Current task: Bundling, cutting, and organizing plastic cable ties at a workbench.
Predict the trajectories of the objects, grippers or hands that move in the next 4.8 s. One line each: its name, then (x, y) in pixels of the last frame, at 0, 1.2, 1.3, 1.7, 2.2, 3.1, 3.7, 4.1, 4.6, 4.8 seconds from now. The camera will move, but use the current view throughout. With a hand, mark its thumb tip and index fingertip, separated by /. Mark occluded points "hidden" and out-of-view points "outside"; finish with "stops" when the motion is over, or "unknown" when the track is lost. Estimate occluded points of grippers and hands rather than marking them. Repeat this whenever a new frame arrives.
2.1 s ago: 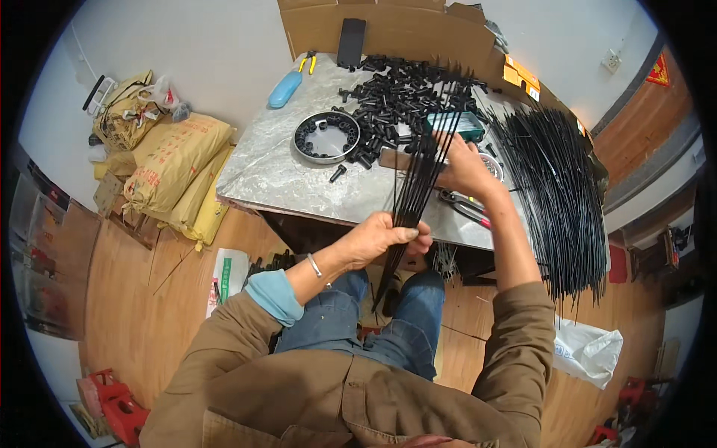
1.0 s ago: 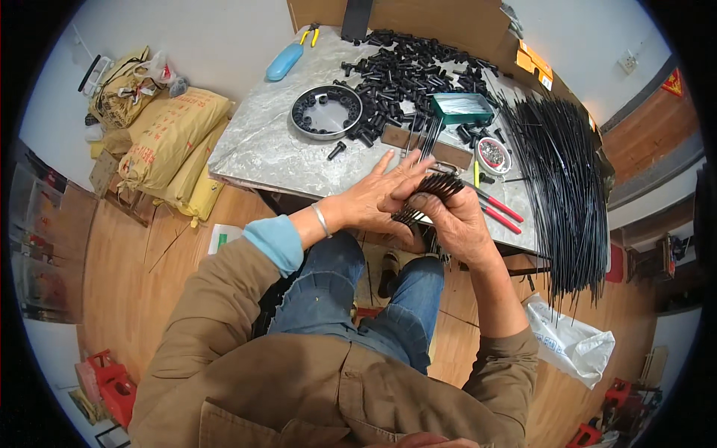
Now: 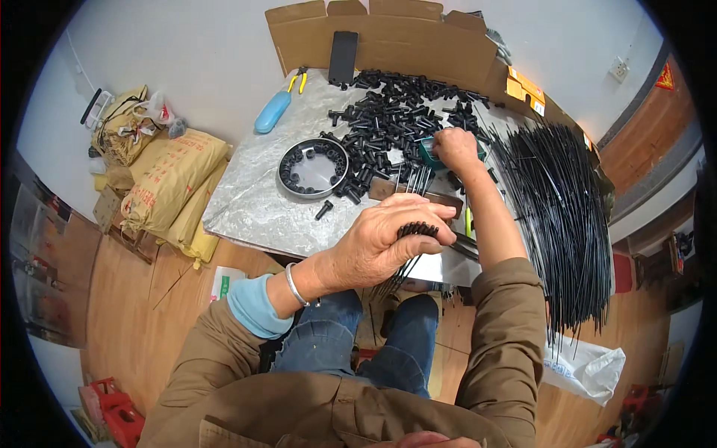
bundle of black umbrella ribs: (408, 249) (400, 250) (400, 249) (402, 251) (405, 257) (401, 260) (396, 257) (390, 253) (398, 258) (399, 260)
thin silver wire: (448, 149) (456, 217) (456, 216) (462, 219) (465, 226) (463, 225) (440, 219) (424, 215) (427, 221) (428, 224)
left hand: (438, 251)/(443, 241) (434, 224)/(440, 215) (434, 223)/(440, 215) (438, 226)/(444, 218) (445, 234)/(450, 222) (441, 244)/(453, 224) (422, 246)/(434, 217) (418, 250)/(431, 219) (422, 260)/(430, 237) (425, 262)/(432, 242)
right hand: (439, 149)/(440, 147) (464, 235)/(459, 222) (466, 235)/(460, 222) (471, 235)/(465, 222) (469, 237)/(467, 228) (466, 231)/(465, 225) (443, 220)/(445, 210) (432, 215)/(432, 204) (428, 221)/(437, 217) (435, 222)/(443, 219)

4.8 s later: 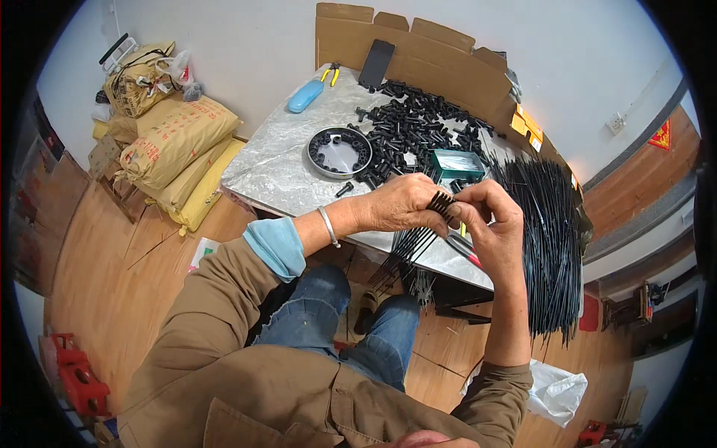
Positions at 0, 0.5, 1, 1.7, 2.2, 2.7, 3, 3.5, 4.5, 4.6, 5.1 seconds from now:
bundle of black umbrella ribs: (417, 237) (421, 243) (413, 248) (404, 267) (402, 275) (405, 280) (401, 277) (402, 276) (405, 262) (403, 264) (404, 270)
thin silver wire: (450, 207) (459, 210) (453, 213) hidden hidden hidden hidden hidden (472, 185) (474, 188) (476, 244)
left hand: (439, 240)/(446, 226) (444, 241)/(450, 229) (412, 270)/(424, 222) (404, 283)/(414, 238) (406, 287)/(415, 242) (408, 289)/(421, 244) (408, 289)/(420, 243) (409, 288)/(420, 240) (410, 281)/(414, 226) (410, 281)/(415, 227) (405, 288)/(418, 233)
right hand: (456, 206)/(462, 205) (448, 205)/(457, 194) (454, 197)/(458, 194) (504, 155)/(491, 154) (417, 165)/(429, 175) (471, 158)/(476, 162) (424, 203)/(429, 219) (428, 203)/(430, 214) (453, 165)/(456, 166) (463, 160)/(465, 160) (463, 158)/(464, 157)

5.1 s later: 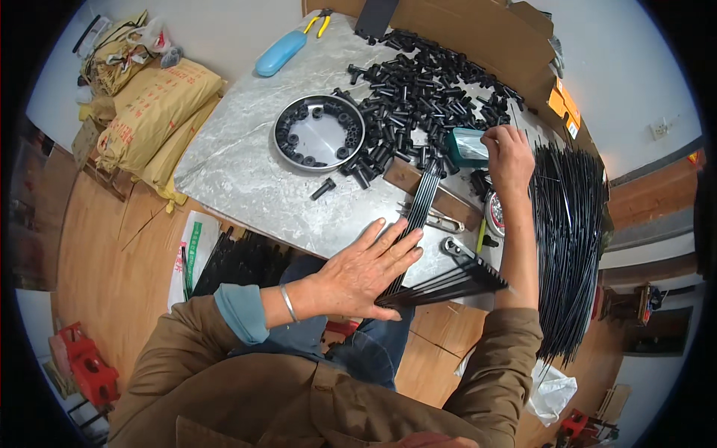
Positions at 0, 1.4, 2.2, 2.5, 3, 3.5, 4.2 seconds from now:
thin silver wire: (493, 272) (457, 266) (487, 259) (487, 248) (508, 244) (513, 252) (509, 246)
thin silver wire: (484, 141) (445, 179) (440, 182) (443, 179) stops
right hand: (487, 141)/(489, 140) (454, 182)/(452, 179) (450, 180)/(449, 175) (452, 180)/(453, 175) (453, 185)/(455, 178) (461, 189)/(460, 182) (456, 175)/(457, 172)

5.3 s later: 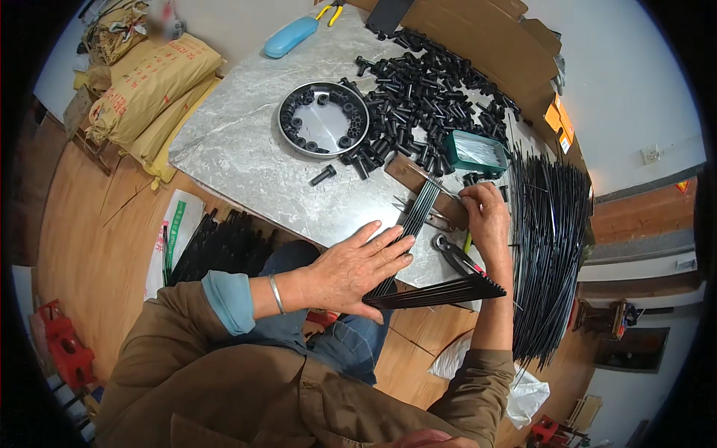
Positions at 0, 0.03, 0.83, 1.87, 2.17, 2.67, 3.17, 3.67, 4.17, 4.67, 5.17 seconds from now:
bundle of black umbrella ribs: (388, 299) (388, 299) hidden hidden hidden hidden hidden hidden (389, 297) (389, 177) (339, 331)
thin silver wire: (448, 192) (448, 192) (447, 190) (440, 185) (437, 183) (438, 183) (436, 181) (432, 180) (416, 225) (363, 353) hidden
right hand: (470, 199)/(468, 195) (470, 198)/(469, 194) (465, 198)/(464, 196) (457, 188)/(455, 182) (450, 181)/(453, 171) (467, 195)/(466, 190) (462, 195)/(461, 193) (461, 190)/(460, 190) (448, 213)/(429, 187) (390, 288)/(349, 269) (340, 348)/(341, 348)

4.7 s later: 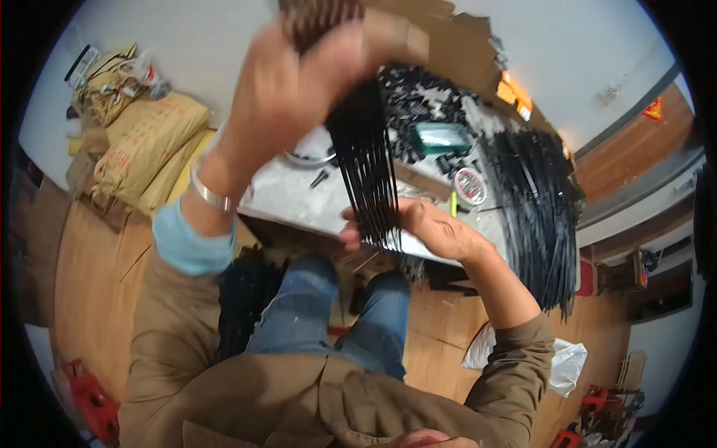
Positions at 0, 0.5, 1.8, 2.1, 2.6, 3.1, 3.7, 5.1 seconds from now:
bundle of black umbrella ribs: (358, 129) (361, 304) (377, 275) (388, 299) (367, 340) (372, 336) (372, 327) (381, 305)
thin silver wire: hidden hidden (392, 267) (407, 287) (400, 287) (403, 281) (407, 287) (400, 271)
thin silver wire: (372, 256) hidden (392, 260) (408, 280) (400, 279) (402, 274) (408, 282) (402, 265)
left hand: (371, 66)/(396, 34) (359, 293)/(366, 268) (382, 293)/(392, 292) (409, 297)/(409, 304) (400, 297)/(407, 282) (400, 291)/(412, 284) (390, 290)/(402, 276) (407, 94)/(397, 78)
right hand: (386, 224)/(354, 222) (365, 318)/(366, 321) (329, 351)/(325, 338) (407, 296)/(393, 287) (500, 298)/(489, 268) (428, 287)/(426, 288) (381, 302)/(366, 294) (384, 282)/(372, 279)

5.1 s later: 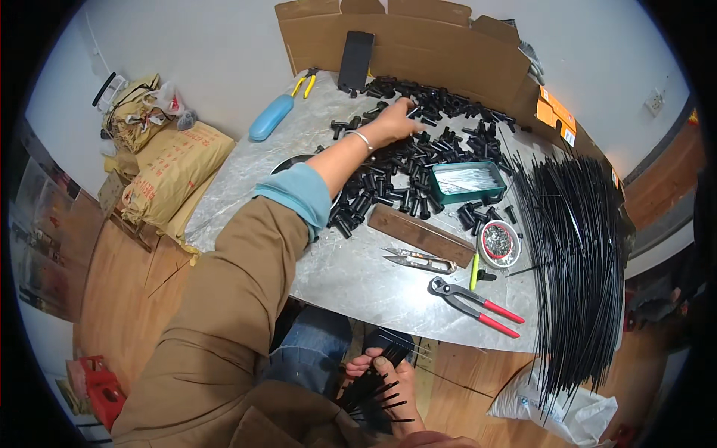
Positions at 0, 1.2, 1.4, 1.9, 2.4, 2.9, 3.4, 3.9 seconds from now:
bundle of black umbrella ribs: (372, 381) (340, 409) (340, 409) (347, 406) stops
thin silver wire: (400, 346) (382, 369) (383, 374) (388, 372) (391, 371) (387, 370) (385, 368) (392, 368)
thin silver wire: (403, 339) (390, 365) (392, 370) (395, 368) (399, 369) (397, 367) (393, 365) (400, 363)
black plastic umbrella runner: (412, 112) (336, 325) (340, 326) (357, 324) (357, 326) (354, 323) (352, 326) (339, 322)
left hand: (423, 127)/(413, 107) (355, 343)/(363, 332) (360, 345)/(368, 334) (376, 343)/(383, 332) (378, 347)/(382, 335) (375, 345)/(379, 334) (376, 346)/(379, 337) (360, 341)/(368, 331)
right hand: (378, 358)/(367, 351) (357, 378)/(351, 363) (358, 381)/(354, 364) (362, 382)/(353, 374) (367, 380)/(357, 373) (365, 379)/(357, 372) (362, 378)/(354, 367) (360, 377)/(360, 366)

